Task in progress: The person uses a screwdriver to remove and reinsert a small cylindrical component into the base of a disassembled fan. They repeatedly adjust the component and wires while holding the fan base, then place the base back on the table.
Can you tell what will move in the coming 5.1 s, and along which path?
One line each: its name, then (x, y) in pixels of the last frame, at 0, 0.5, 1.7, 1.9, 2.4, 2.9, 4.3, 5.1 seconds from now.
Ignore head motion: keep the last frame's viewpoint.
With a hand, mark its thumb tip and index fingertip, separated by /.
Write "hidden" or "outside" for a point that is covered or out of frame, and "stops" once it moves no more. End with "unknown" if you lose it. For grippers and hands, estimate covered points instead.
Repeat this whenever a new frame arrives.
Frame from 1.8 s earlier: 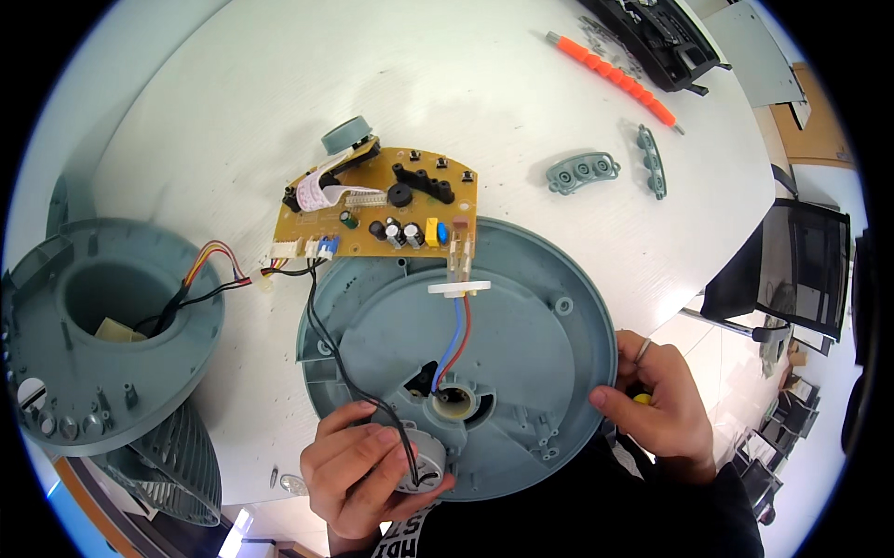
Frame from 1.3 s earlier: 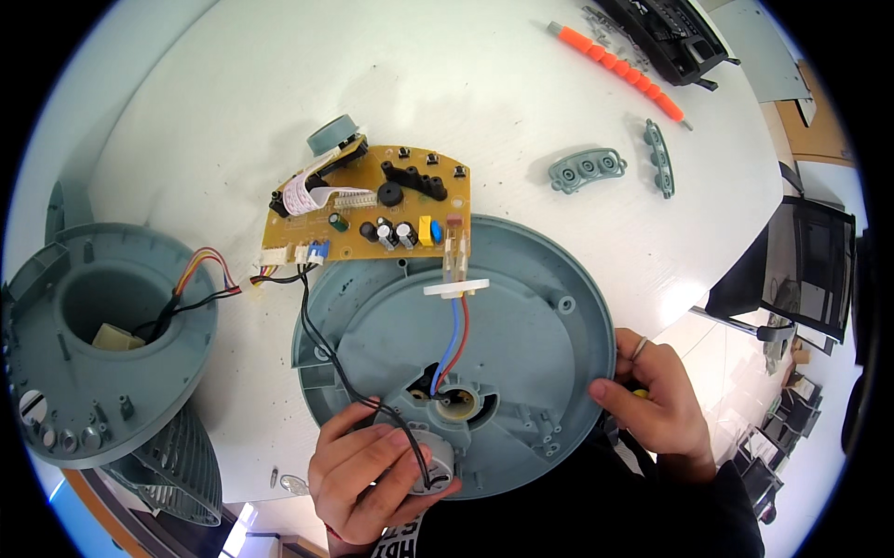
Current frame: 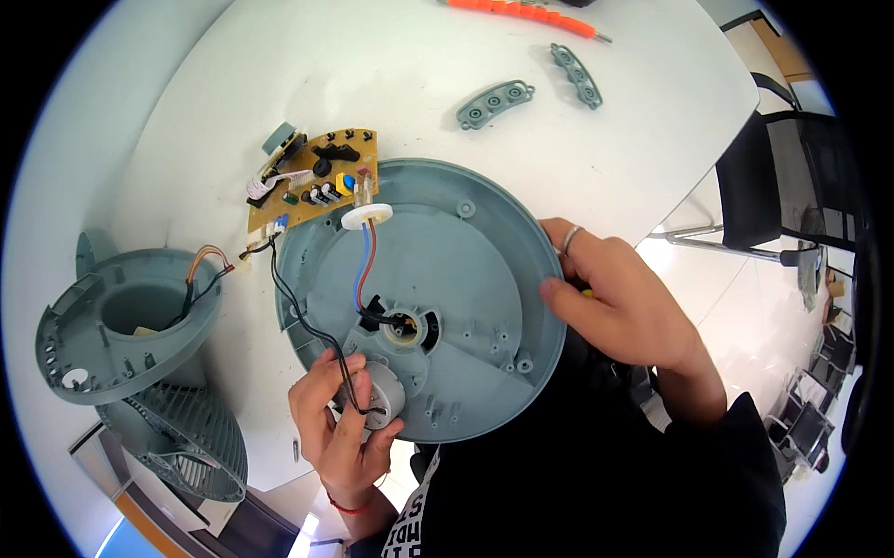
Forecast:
round gray-green fan base: (422, 300) (415, 310) (453, 345) (443, 348) (420, 322) (405, 282) (427, 333) (434, 327)
small silver cylindrical motor: (377, 396) (325, 367) (292, 330) (300, 341) (301, 357) (233, 380) (333, 350) (346, 355)
black and yellow screwdriver: (588, 294) hidden (584, 320) (581, 326) (577, 307) (594, 299) hidden (624, 279)
left hand: (413, 419)/(365, 368) (338, 375)/(289, 334) (294, 340)/(266, 302) (296, 335)/(265, 309) (294, 336)/(290, 342) (183, 393)/(226, 345) (345, 333)/(303, 337) (376, 350)/(323, 328)
right hand: (556, 284)/(531, 245) (530, 285)/(519, 283) (551, 300)/(540, 311) (550, 307)/(533, 312) (530, 295)/(504, 262) (547, 264)/(518, 209) (577, 208)/(602, 161) (541, 266)/(533, 232)

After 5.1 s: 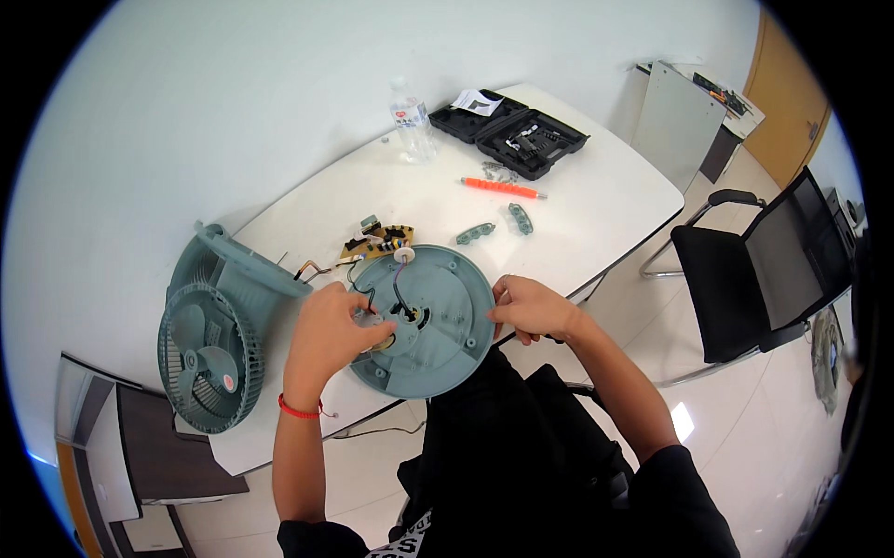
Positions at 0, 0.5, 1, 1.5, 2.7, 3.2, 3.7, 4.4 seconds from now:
round gray-green fan base: (423, 322) (419, 319) (421, 314) (424, 313) (441, 308) (433, 302) (431, 303) (427, 308)
small silver cylindrical motor: (372, 332) (372, 341) (385, 354) (382, 352) (363, 334) (374, 348) (390, 356) (396, 354)
black and yellow screwdriver: (556, 336) (543, 336) (529, 336) (530, 334) (526, 334) (529, 331) (539, 330) hidden
left hand: (389, 330)/(366, 315) (395, 343)/(373, 325) (405, 362)/(381, 333) (406, 367)/(378, 331) (363, 325)/(350, 314) (391, 370)/(365, 331) (406, 381)/(384, 337) (415, 376)/(392, 336)
right hand: (493, 316)/(496, 307) (498, 334)/(491, 330) (506, 343)/(494, 334) (507, 344)/(498, 334) (498, 336)/(486, 320) (504, 333)/(491, 324) (514, 337)/(502, 326) (518, 337)/(505, 328)

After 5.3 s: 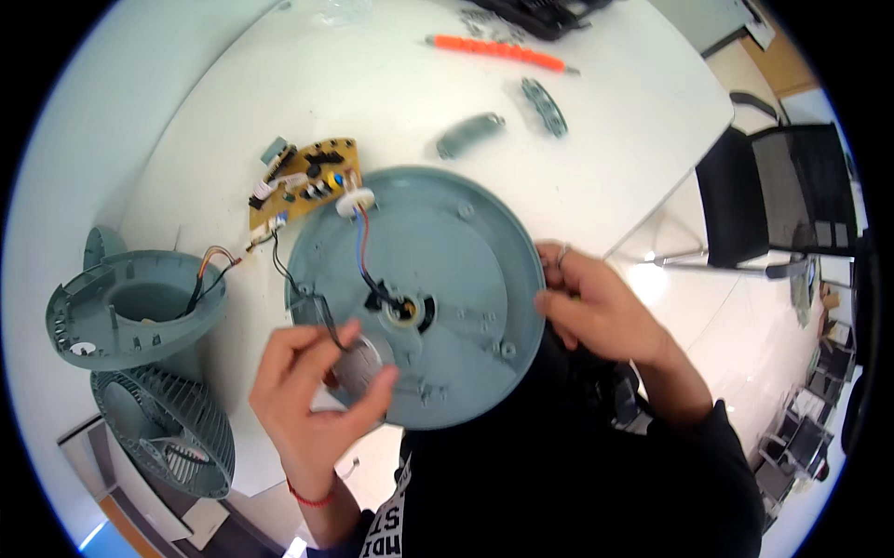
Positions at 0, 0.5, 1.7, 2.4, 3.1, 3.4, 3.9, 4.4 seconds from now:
round gray-green fan base: (416, 297) (422, 309) (411, 312) (403, 321) stops
small silver cylindrical motor: (360, 367) (335, 348) (232, 335) (286, 244) (292, 267) (293, 261) (307, 260) (314, 261)
black and yellow screwdriver: hidden hidden hidden (728, 313) (614, 243) (612, 240) (618, 237) (620, 253)
left hand: (380, 374)/(349, 327) (344, 344)/(327, 313) (189, 291)/(263, 305) (231, 251)/(280, 197) (253, 288)/(282, 220) (250, 279)/(285, 217) (262, 278)/(299, 224) (270, 273)/(310, 219)
right hand: (543, 299)/(518, 269) (531, 302)/(513, 265) (524, 305)/(520, 294) unknown

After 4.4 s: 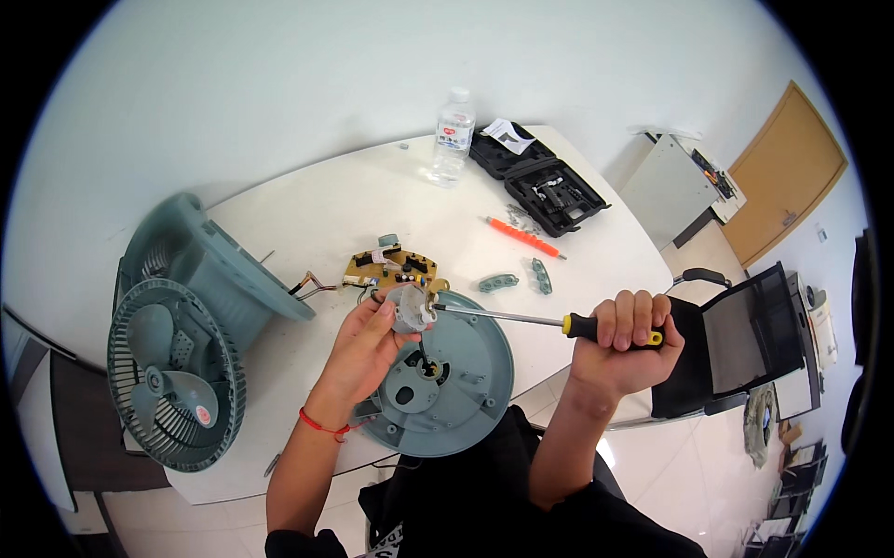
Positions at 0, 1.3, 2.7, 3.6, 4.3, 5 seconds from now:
small silver cylindrical motor: (411, 308) (415, 312) (396, 314) (384, 318) (397, 319) (362, 303)
black and yellow screwdriver: (574, 326) (578, 342) (561, 360) (546, 369) (545, 366) (488, 337)
left hand: (387, 300)/(413, 287) (388, 301)/(418, 286) (366, 302)/(401, 288) (354, 296)/(394, 311) (371, 293)/(408, 311) (337, 282)/(368, 302)
right hand: (672, 311)/(657, 325) (671, 333)/(656, 345) (671, 360)/(650, 371) (664, 380)/(639, 382) (672, 378)/(643, 397) (612, 337)/(571, 329)

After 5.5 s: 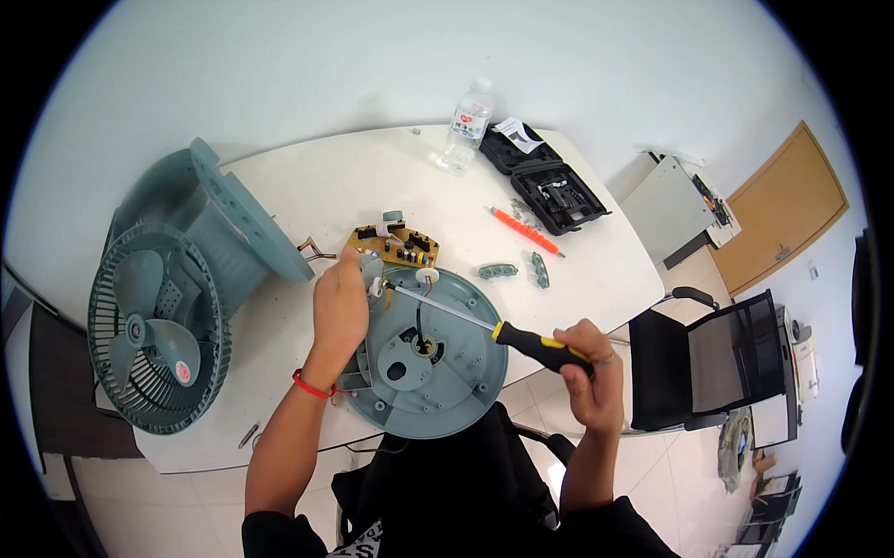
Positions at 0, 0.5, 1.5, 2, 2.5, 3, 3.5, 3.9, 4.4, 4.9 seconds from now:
small silver cylindrical motor: (370, 272) (384, 279) (385, 273) (386, 274) (387, 276) stops
black and yellow screwdriver: (506, 335) (510, 357) (503, 358) (534, 353) (511, 353) (504, 360) (499, 361) (513, 357) (508, 367) (509, 365)
left hand: (344, 247)/(358, 287) (363, 253)/(365, 288) (359, 248)/(369, 286) (360, 248)/(377, 284) (361, 249)/(377, 287) (361, 249)/(377, 288) (358, 249)/(378, 290) (365, 252)/(380, 292) (367, 256)/(372, 292) (365, 252)/(373, 292)
right hand: (564, 359)/(559, 336) (549, 377)/(559, 358) (528, 395)/(532, 361) (560, 385)/(565, 357) (539, 382)/(542, 357) (532, 389)/(534, 362) (527, 391)/(530, 364) (544, 380)/(542, 361) (541, 396)/(547, 376) (539, 398)/(562, 378)

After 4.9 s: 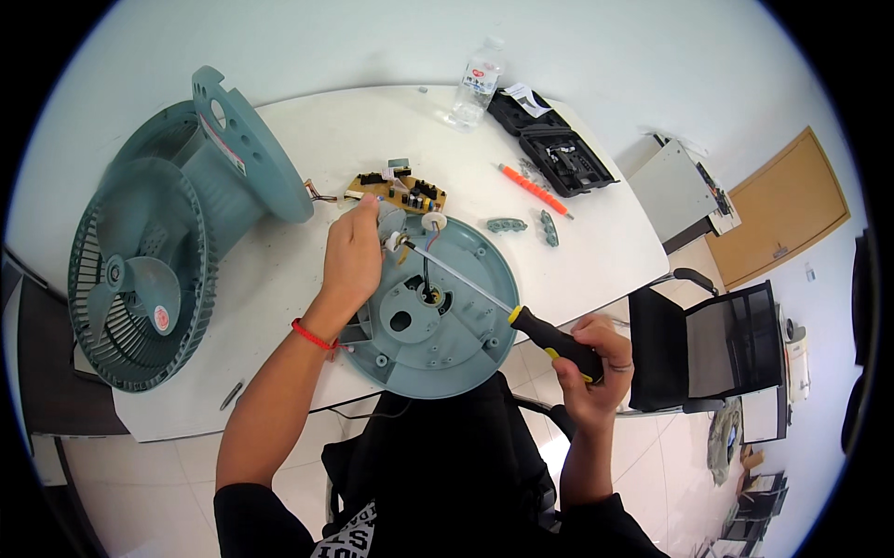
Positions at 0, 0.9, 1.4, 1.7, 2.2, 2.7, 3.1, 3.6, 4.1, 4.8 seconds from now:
black and yellow screwdriver: (521, 318) (522, 309) (502, 287) (544, 289) (539, 307) (525, 308) (518, 319) (519, 322) (522, 321) (522, 301)
right hand: (554, 355)/(579, 333) (569, 332)/(583, 314) (529, 333)/(565, 302) (569, 329)/(601, 301) (567, 360)/(592, 312) (556, 363)/(577, 313) (544, 374)/(569, 335) (546, 364)/(571, 340) (548, 378)/(574, 339) (550, 348)/(566, 306)

